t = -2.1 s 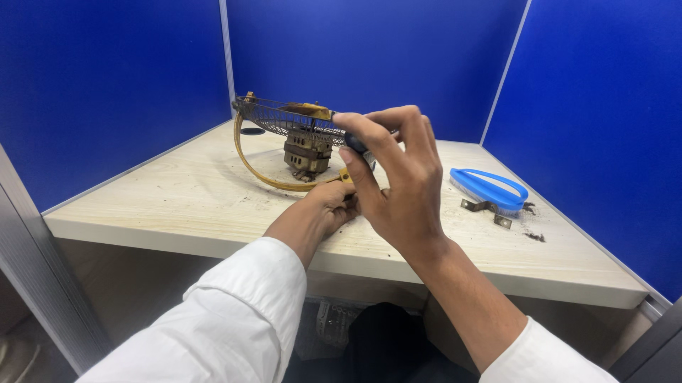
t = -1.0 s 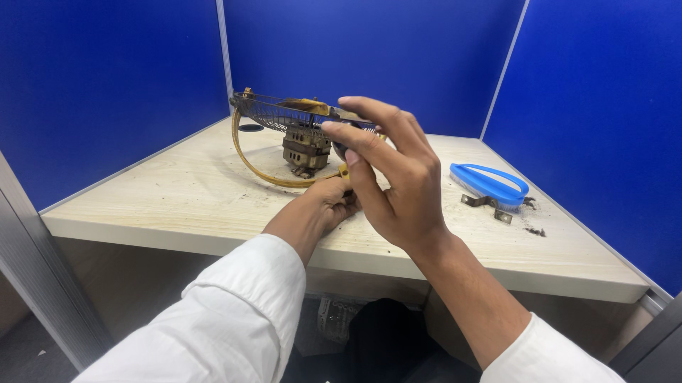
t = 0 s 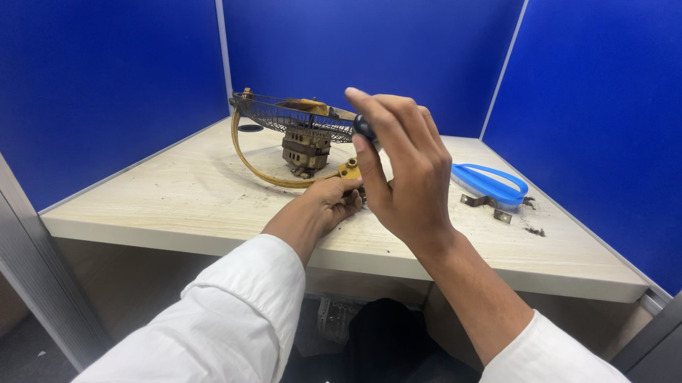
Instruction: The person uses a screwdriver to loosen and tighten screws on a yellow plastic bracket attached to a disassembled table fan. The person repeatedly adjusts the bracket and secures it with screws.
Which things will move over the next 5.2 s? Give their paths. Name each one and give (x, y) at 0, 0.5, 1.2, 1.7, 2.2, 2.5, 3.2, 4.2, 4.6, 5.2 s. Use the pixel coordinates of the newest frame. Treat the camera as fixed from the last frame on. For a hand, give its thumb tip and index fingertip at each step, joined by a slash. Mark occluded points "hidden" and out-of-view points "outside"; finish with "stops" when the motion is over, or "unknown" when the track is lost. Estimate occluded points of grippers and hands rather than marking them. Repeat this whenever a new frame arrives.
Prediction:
black-handled screwdriver: (365, 135) (356, 149) (354, 147) (352, 152) (354, 148) (352, 142) (345, 149) stops
left hand: (361, 177)/(361, 182) (365, 175)/(368, 176) (365, 174)/(370, 174) (367, 160)/(380, 164) (362, 176)/(365, 174) (361, 176)/(365, 176) (372, 162)/(382, 167) (373, 164)/(384, 169) (371, 170)/(379, 170) (367, 159)/(380, 160)
right hand: (356, 129)/(349, 94) (338, 144)/(339, 128) (335, 145)/(334, 120) (324, 155)/(332, 121) (336, 145)/(333, 111) (347, 148)/(348, 132) (329, 152)/(333, 134) (324, 154)/(339, 140) (331, 154)/(338, 134) (326, 155)/(331, 140)

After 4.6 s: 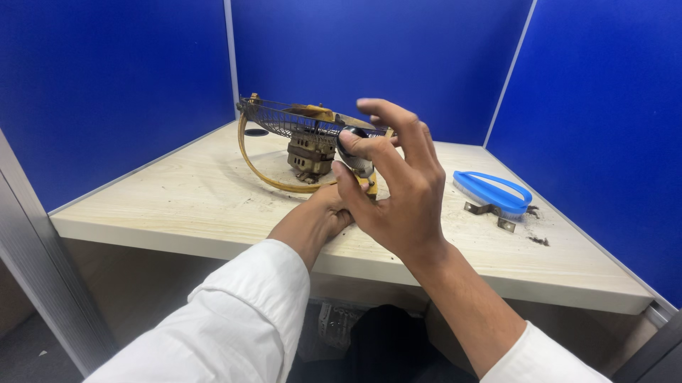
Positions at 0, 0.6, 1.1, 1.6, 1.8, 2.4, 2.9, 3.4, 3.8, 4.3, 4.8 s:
black-handled screwdriver: (356, 155) (353, 156) (354, 164) (357, 158) (367, 153) (392, 141) (383, 140) (378, 147) (371, 148) (375, 146) (377, 148)
left hand: (377, 177)/(385, 178) (373, 167)/(386, 168) (365, 157)/(386, 162) (370, 177)/(377, 182) (367, 180)/(371, 182) (363, 184)/(362, 189) stops
right hand: (340, 162)/(348, 142) (335, 162)/(340, 148) (326, 168)/(342, 152) (335, 159)/(346, 137) (353, 153)/(360, 130) (397, 141)/(404, 101) (386, 140)/(388, 108) (387, 140)/(379, 104) (374, 146)/(370, 111) (363, 144)/(365, 109) (366, 147)/(367, 117)

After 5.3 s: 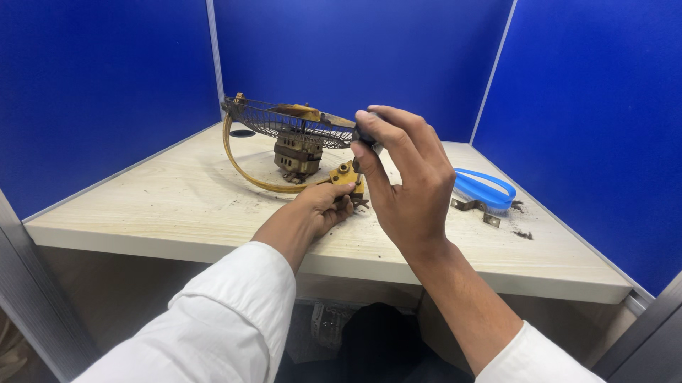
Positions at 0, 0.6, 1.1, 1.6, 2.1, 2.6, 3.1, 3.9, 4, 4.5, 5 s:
right hand: (354, 141)/(359, 115) (368, 145)/(359, 130) (353, 147)/(351, 117) (351, 139)/(366, 116) (360, 137)/(369, 102) (352, 140)/(350, 109) (377, 137)/(360, 97) (377, 133)/(363, 97) (370, 131)/(363, 102) (353, 145)/(347, 104) (367, 141)/(372, 106)

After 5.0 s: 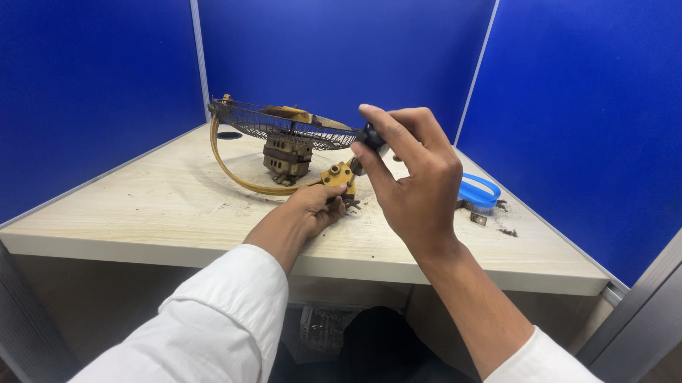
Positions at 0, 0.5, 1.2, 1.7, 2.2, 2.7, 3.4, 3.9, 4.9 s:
black-handled screwdriver: (367, 147) (357, 149) (363, 154) (352, 156) (354, 157) (358, 156) (356, 162) (358, 158) (363, 154)
right hand: (356, 142)/(361, 107) (343, 147)/(344, 113) (367, 156)/(365, 119) (350, 159)/(344, 124) (342, 153)/(338, 122) (359, 150)/(350, 123) (345, 169)/(342, 130) (349, 167)/(347, 123) (352, 149)/(354, 111)

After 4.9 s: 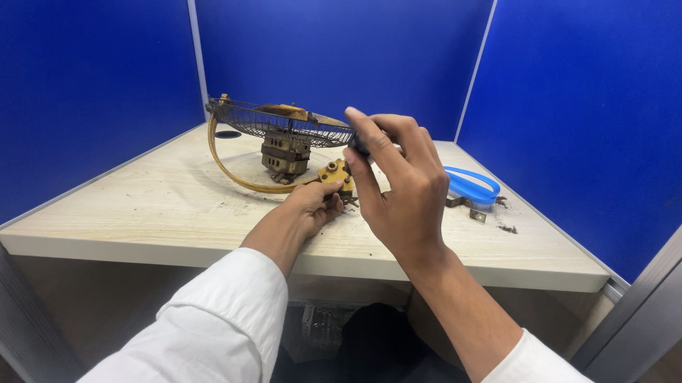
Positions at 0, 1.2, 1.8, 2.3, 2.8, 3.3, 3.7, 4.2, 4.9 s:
right hand: (346, 146)/(347, 108) (337, 146)/(341, 109) (360, 145)/(358, 104) (350, 150)/(350, 105) (351, 155)/(342, 115) (365, 142)/(362, 98) (343, 142)/(350, 109) (351, 146)/(360, 116) (357, 143)/(369, 94)

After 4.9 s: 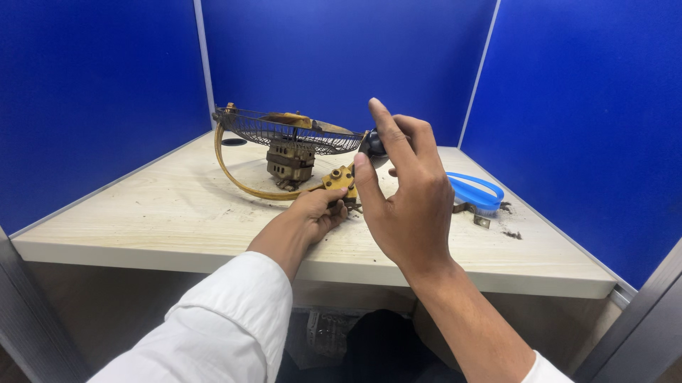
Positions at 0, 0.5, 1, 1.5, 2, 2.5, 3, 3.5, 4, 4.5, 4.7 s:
black-handled screwdriver: (370, 153) (366, 151) (366, 152) (367, 153) (368, 161) (405, 160) (397, 153) (360, 134) (357, 126) (352, 132) (350, 132)
right hand: (360, 152)/(372, 105) (362, 156)/(370, 100) (348, 153)/(362, 110) (353, 153)/(367, 117) (366, 170)/(374, 126) (400, 151)/(436, 113) (390, 147)/(422, 107) (346, 134)/(361, 72) (344, 113)/(351, 65) (334, 116)/(342, 84) (336, 119)/(338, 79)

